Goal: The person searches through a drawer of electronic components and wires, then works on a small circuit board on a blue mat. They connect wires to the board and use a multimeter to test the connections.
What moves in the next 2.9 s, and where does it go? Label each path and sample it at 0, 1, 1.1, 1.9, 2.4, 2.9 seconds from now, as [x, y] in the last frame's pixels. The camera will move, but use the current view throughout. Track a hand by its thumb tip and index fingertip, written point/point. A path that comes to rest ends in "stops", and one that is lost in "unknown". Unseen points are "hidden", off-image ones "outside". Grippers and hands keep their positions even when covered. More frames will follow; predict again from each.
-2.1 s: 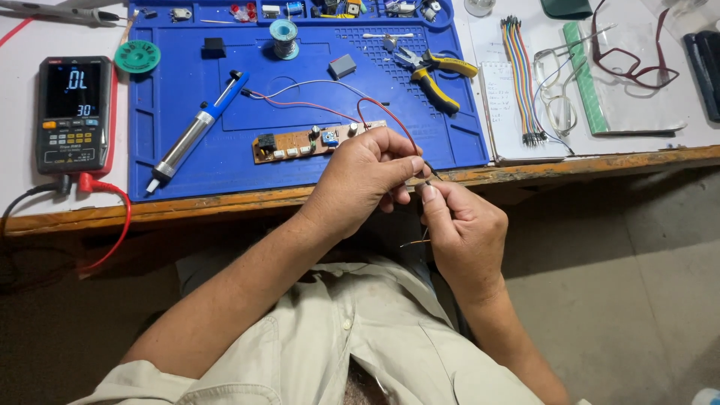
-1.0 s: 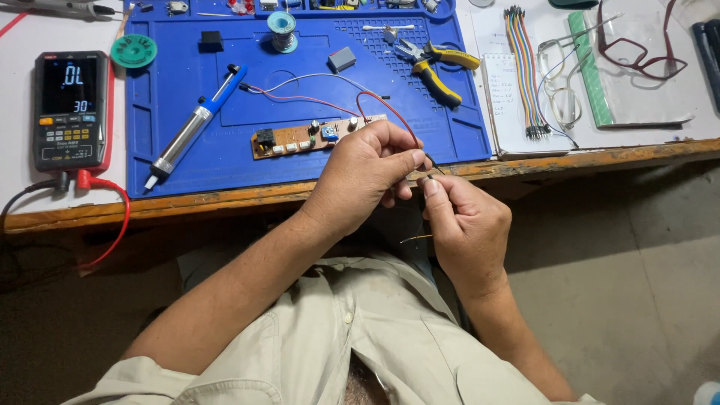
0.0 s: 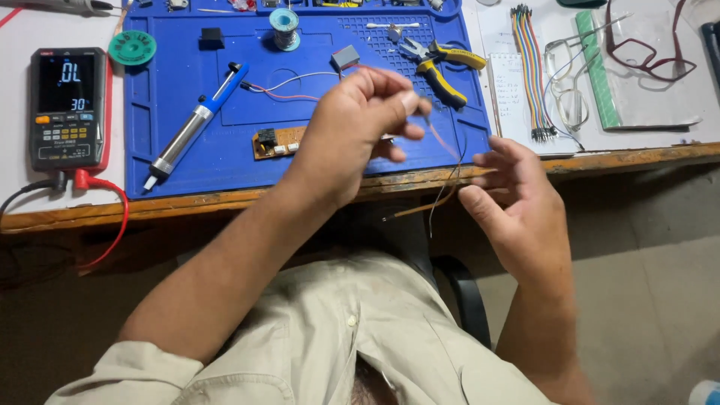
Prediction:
brown circuit board: [295, 141] [253, 95] [252, 95] [249, 115] stops
red wire with black connector: [382, 72] [311, 18] [310, 33] stops
thin orange and black wire lead: [454, 180] [409, 106] [398, 118] [395, 96] stops
small metal potentiometer: [395, 34] [395, 34] [395, 34] outside [368, 79] [324, 156]
left hand: [413, 95]/[409, 88] [225, 108]/[224, 111] [228, 119]/[228, 102] [307, 176]/[306, 160] [330, 156]/[330, 149] [170, 205]/[153, 193]
right hand: [465, 186]/[486, 142] [405, 95]/[401, 73] [402, 90]/[398, 63] [416, 8]/outside [346, 152]/[341, 148] [383, 171]/[377, 153]

